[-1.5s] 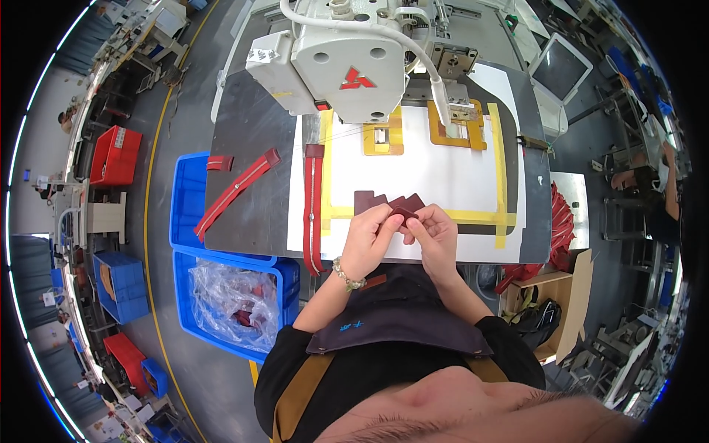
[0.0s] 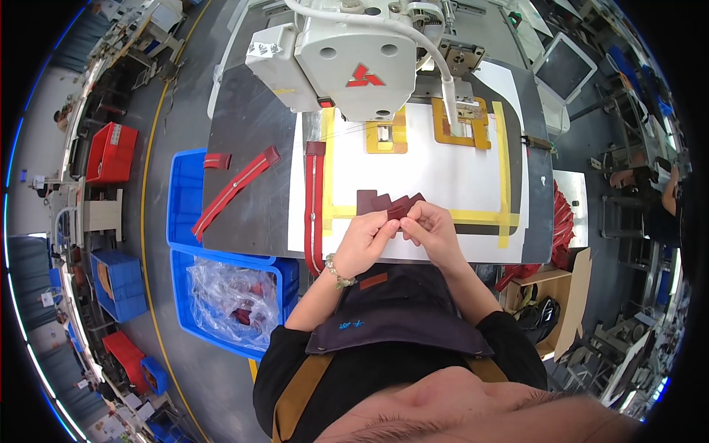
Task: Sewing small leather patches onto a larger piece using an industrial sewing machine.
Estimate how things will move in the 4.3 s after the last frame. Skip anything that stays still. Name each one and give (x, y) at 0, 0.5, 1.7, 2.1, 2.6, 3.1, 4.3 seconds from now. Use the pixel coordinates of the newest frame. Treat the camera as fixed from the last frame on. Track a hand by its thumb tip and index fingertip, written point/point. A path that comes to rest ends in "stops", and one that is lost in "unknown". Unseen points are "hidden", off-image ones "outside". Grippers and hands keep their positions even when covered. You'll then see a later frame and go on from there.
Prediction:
small maroon leather patch: (398, 213) (393, 221) (389, 135) stops
red zipper with leather end tab: (314, 207) (314, 207) (270, 189) (257, 182) stops
left hand: (395, 222)/(393, 228) (390, 217)/(381, 229) (276, 190)/(273, 163) (359, 172)/(366, 152) (387, 170)/(396, 146) (381, 163)/(380, 151) (371, 168)/(372, 158)
right hand: (403, 218)/(408, 226) (397, 225)/(404, 233) (391, 133)/(400, 141) (387, 133)/(394, 141) (389, 137)/(399, 144) (386, 138)/(398, 142) (417, 149)/(396, 143)

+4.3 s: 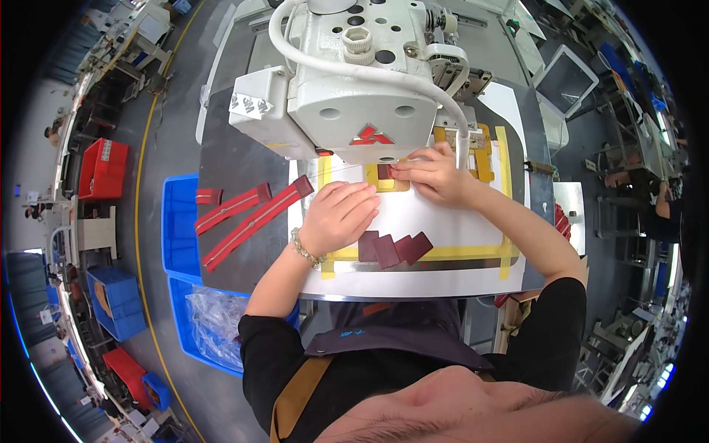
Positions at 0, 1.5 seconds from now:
left hand: (372, 208)/(374, 199) (338, 192)/(344, 191)
right hand: (418, 182)/(397, 177) (541, 295)/(542, 294)

